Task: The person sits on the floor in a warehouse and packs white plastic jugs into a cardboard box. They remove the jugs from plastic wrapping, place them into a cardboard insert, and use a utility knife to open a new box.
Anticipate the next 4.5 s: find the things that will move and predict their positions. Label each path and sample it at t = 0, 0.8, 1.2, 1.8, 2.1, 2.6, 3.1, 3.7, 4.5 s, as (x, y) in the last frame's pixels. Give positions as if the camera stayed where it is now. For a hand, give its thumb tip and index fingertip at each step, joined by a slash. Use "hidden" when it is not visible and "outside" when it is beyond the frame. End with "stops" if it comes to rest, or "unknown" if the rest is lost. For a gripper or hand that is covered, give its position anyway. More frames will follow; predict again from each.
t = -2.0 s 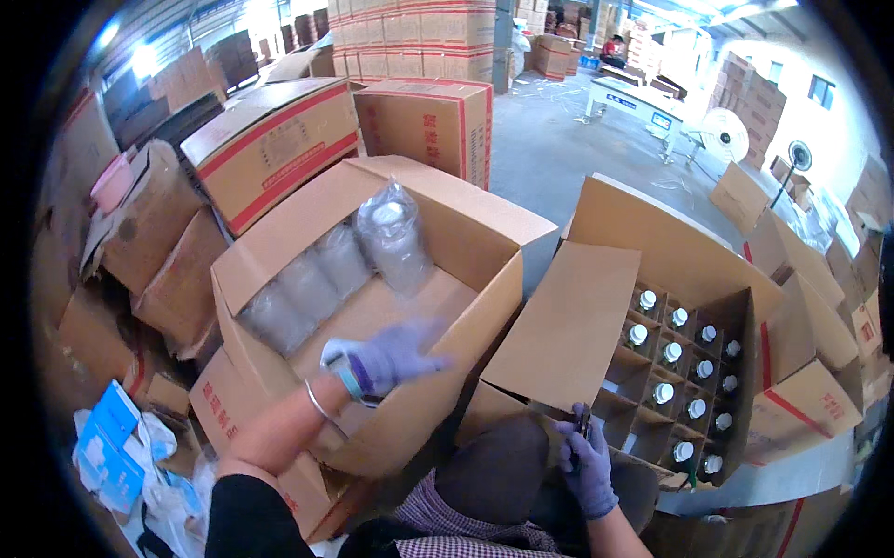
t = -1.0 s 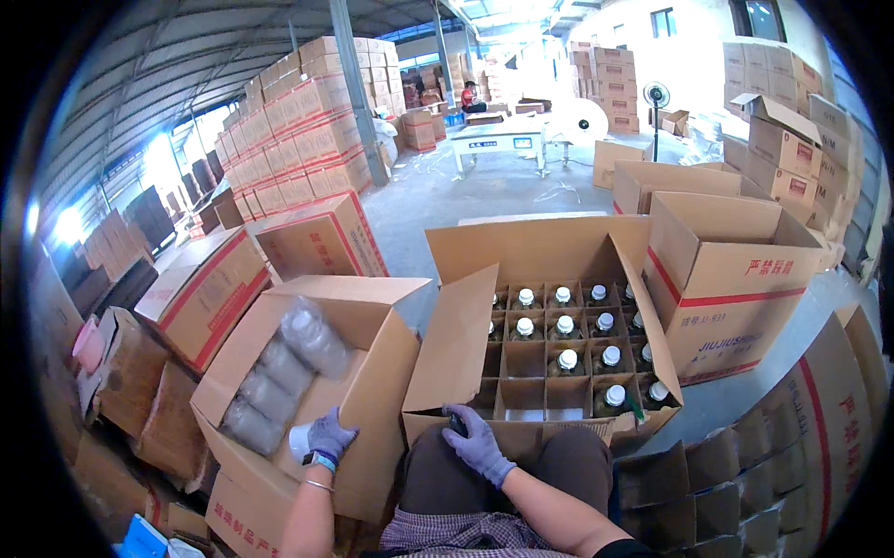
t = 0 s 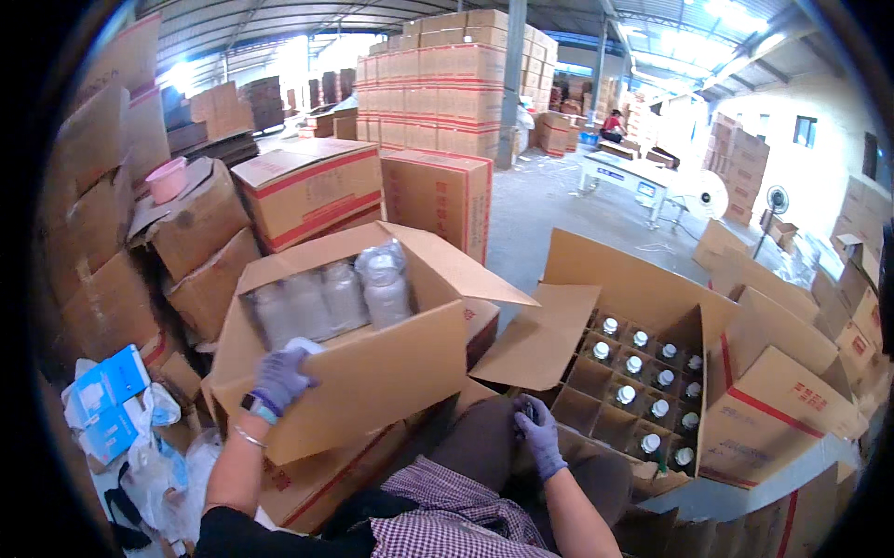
cardboard box of wrapped jugs: (356, 335) (302, 405) (296, 397) (253, 401) (274, 426) (269, 421) (277, 398) (319, 379) (283, 433)
utility knife: (525, 412) (444, 440) (423, 464) (382, 459) (357, 426) (309, 399) (369, 270) (504, 231) (414, 415)
left hand: (314, 382)/(301, 355) (186, 433)/(186, 426) (307, 474)/(303, 443) (235, 465)/(222, 428) (294, 541)/(273, 519) (302, 530)/(281, 515) (299, 533)/(284, 518) (299, 539)/(286, 527) outside/(225, 547)
right hand: (518, 415)/(524, 396) (426, 450)/(432, 423) (407, 471)/(418, 433) (372, 469)/(368, 450) (355, 438)/(345, 412) (319, 404)/(312, 386) (369, 286)/(377, 276) (489, 235)/(495, 242) (410, 425)/(416, 419)

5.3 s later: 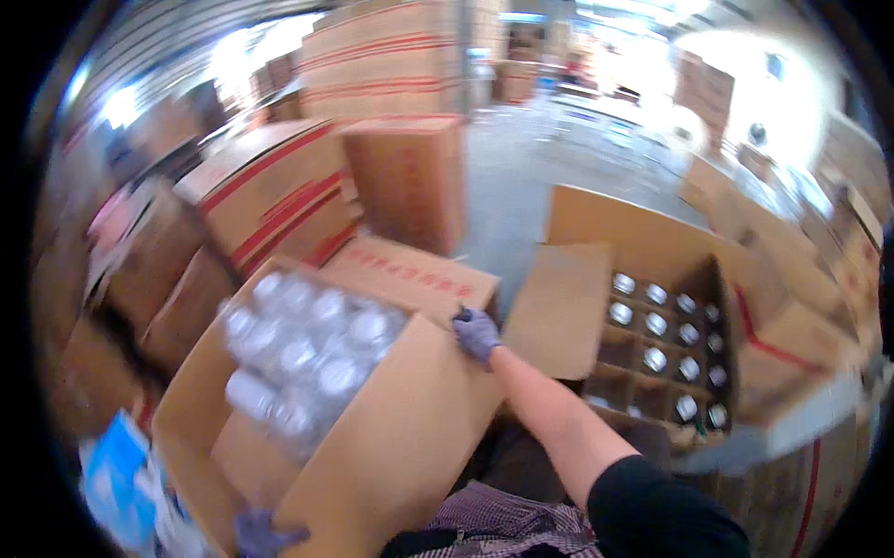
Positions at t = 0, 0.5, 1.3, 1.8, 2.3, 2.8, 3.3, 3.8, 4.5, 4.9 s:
cardboard box of wrapped jugs: (321, 405) (346, 381) (333, 411) (356, 384) stops
cardboard box of glass liners: (643, 321) (643, 321) (643, 321) (643, 321) (643, 321) (643, 321) (643, 321) (607, 336) (628, 326) (628, 326)
utility knife: (462, 315) (566, 412) (641, 463) (632, 521) (556, 549) hidden hidden hidden hidden hidden
left hand: (308, 533)/(282, 522) (300, 529)/(273, 513) (306, 500)/(287, 476) (538, 543)/(543, 515) (537, 518)/(533, 500) (559, 441)/(544, 429) (568, 384)/(556, 356) (542, 407)/(536, 366) (252, 392)/(246, 399) (261, 378)/(254, 383)
right hand: (449, 322)/(452, 321) (568, 398)/(555, 390) (654, 456)/(642, 439) (623, 529)/(626, 513) outside/(543, 545) (547, 541)/(542, 531) (671, 430)/(678, 401) (710, 368)/(719, 348) (465, 547)/(456, 539) (425, 548)/(407, 531)

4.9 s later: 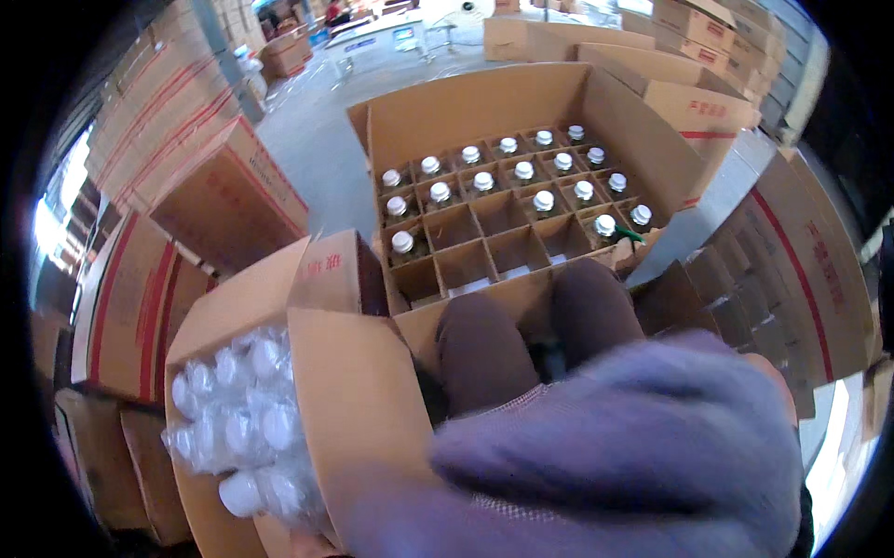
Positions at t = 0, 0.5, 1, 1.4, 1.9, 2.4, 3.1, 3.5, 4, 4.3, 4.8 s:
white plastic jug: (242, 492) (173, 510) (678, 368) (688, 279) (518, 255) (546, 262) (562, 231) (601, 295) (601, 263) (648, 218) (646, 250)
white cup lid: hidden (153, 446) (616, 350) (632, 343) (612, 274) (594, 226) stops
white round jug base with black plug: hidden hidden hidden (530, 317) (373, 328) (454, 282) (442, 266) (517, 322) (515, 288) (518, 243) (520, 244)
silvery glass liner: (404, 247) (404, 247) (404, 247) (404, 247) (404, 247) (404, 247) (404, 247) (404, 247) (404, 247) (404, 247) (439, 264)
left hand: (250, 476)/(250, 485) (170, 500)/(154, 497) (552, 381)/(518, 328) (539, 381)/(471, 331) (369, 366)/(366, 341) (467, 323)/(446, 318) (408, 317)/(414, 287) (489, 338)/(486, 322) (492, 272)/(504, 282) (530, 267)/(515, 257) (404, 256)/(382, 238)
right hand: outside (534, 383)/(511, 340) (626, 373)/(618, 320) (648, 324)/(614, 332) (568, 227)/(574, 187) (609, 292)/(589, 248) (608, 235)/(595, 204) (645, 333)/(634, 296) (664, 273)/(667, 251) (733, 219)/(725, 198) (718, 236)/(705, 231)

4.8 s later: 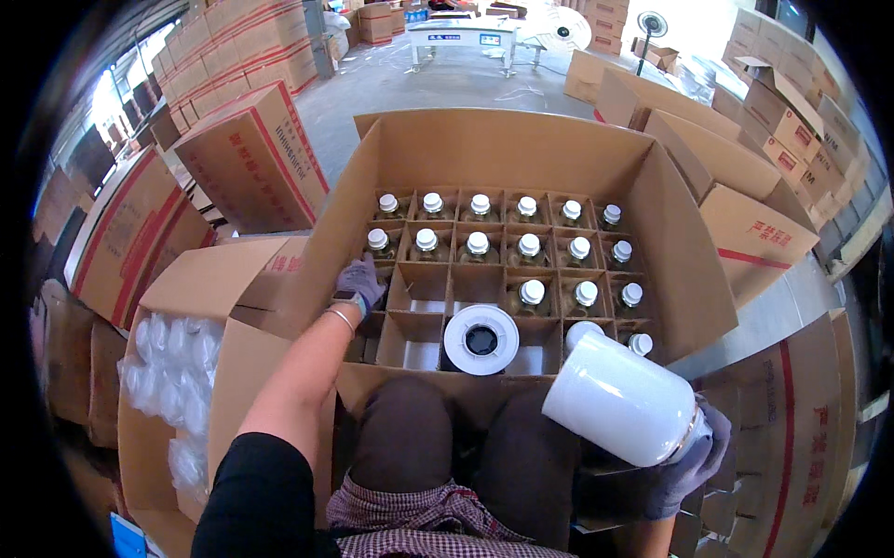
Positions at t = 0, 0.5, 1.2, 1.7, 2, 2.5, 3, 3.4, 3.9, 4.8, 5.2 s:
white plastic jug: (624, 402) (575, 427) (489, 480) (407, 475) (369, 509) (349, 535) (359, 399) (343, 383) (386, 431) (454, 465) (454, 465)
white cup lid: (584, 335) (584, 335) (584, 335) (584, 335) (584, 335) (584, 335) (566, 352) (533, 381) (482, 473) hidden hidden
white round jug base with black plug: (481, 339) (481, 339) (481, 339) (481, 339) (481, 339) (481, 339) (481, 339) (481, 339) (481, 339) (416, 326) (426, 379)
silvery glass liner: (371, 341) (380, 452) (411, 483) (502, 512) (432, 533) outside (399, 367) (409, 349) (425, 385) (461, 461) (461, 461)
left hand: (384, 286)/(369, 258) (402, 466)/(405, 385) (415, 514)/(406, 463) (363, 448)/(396, 420) (366, 469)/(403, 441) (362, 477)/(404, 450) (295, 441)/(328, 411) (283, 420)/(313, 394) (348, 513)/(321, 462) (371, 382)/(423, 351) (456, 513)/(407, 392)
right hand: (706, 439)/(700, 418) (690, 424)/(671, 402) (560, 467)/(565, 447) outside/(537, 528) outside/(449, 555) outside (543, 339)/(552, 311) (534, 403)/(554, 340) (489, 443)/(480, 434) (454, 404)/(480, 331) (439, 428)/(466, 372)

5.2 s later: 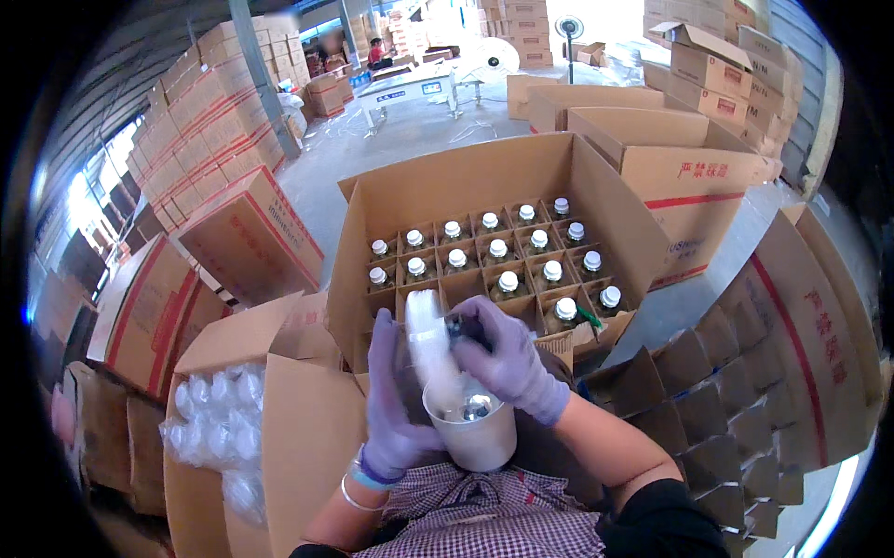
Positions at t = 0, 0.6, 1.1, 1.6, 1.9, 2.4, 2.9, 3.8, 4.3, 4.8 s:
white plastic jug: (474, 430) (474, 430) (474, 430) (470, 410) (473, 432) (465, 422) (467, 492) (512, 420) (503, 430) (505, 472)
white round jug base with black plug: (433, 349) (460, 351) (458, 374) (462, 352) (460, 381) (454, 379) (461, 504) (518, 385) (513, 401) (521, 471)
green-handled tool: (588, 317) (588, 317) (588, 317) (588, 317) (588, 317) (588, 317) (588, 317) (605, 301) (615, 291) (562, 439)
left hand: (464, 400)/(413, 325) (492, 421)/(449, 354) (462, 430)/(454, 388) (436, 354)/(454, 353) (428, 406)/(455, 393) (427, 374)/(433, 357) (496, 406)/(516, 411) (481, 439)/(473, 406) (459, 441)/(474, 406) (462, 458)/(506, 423)
right hand: (442, 357)/(453, 318) (456, 365)/(458, 327) (517, 331)/(515, 310) (487, 351)/(475, 348) (489, 371)/(476, 379) (482, 416)/(464, 398) (495, 551)/(422, 538) (546, 314)/(555, 296) (599, 301)/(603, 299) (569, 472)/(560, 474)

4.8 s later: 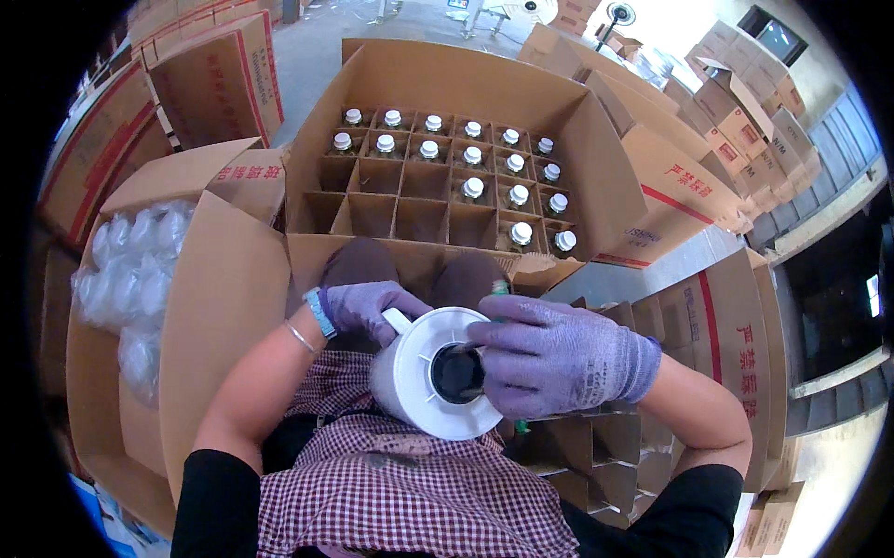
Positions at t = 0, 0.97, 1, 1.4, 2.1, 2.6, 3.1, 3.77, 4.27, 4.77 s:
white plastic jug: (426, 377) (409, 301) (409, 301) (409, 301) (409, 301) (409, 301) (409, 301) (409, 301) (407, 302) (477, 266)
white cup lid: hidden (405, 375) (405, 375) (405, 375) (405, 375) (405, 375) (405, 375) (405, 375) (406, 380) (430, 331)
white round jug base with black plug: (455, 374) (418, 247) (418, 247) (418, 247) (418, 247) (418, 247) (418, 247) (418, 247) (420, 250) (513, 213)
green-handled tool: (506, 349) (551, 240) (547, 236) (552, 241) (542, 254) stops
clear plastic bag: (140, 363) (140, 363) (140, 363) (135, 343) (411, 127) (382, 178) (422, 184) (424, 168) (397, 254) (455, 237)
left hand: (391, 345)/(438, 323) (268, 319)/(248, 271) (230, 313)/(205, 272) (120, 354)/(125, 358) (350, 94)/(378, 70) (319, 158)/(343, 143) (338, 162)/(346, 168) (362, 159)/(375, 146) (369, 307)/(355, 284) (386, 233)/(396, 225)
right hand: (513, 384)/(507, 382) (540, 247)/(557, 231) (542, 247)/(558, 230) (547, 249)/(556, 230) (421, 183)/(434, 158) (439, 197)/(440, 181) (478, 192)/(469, 173) (506, 186)/(495, 166) (458, 299)/(454, 286) (411, 364)/(469, 307)

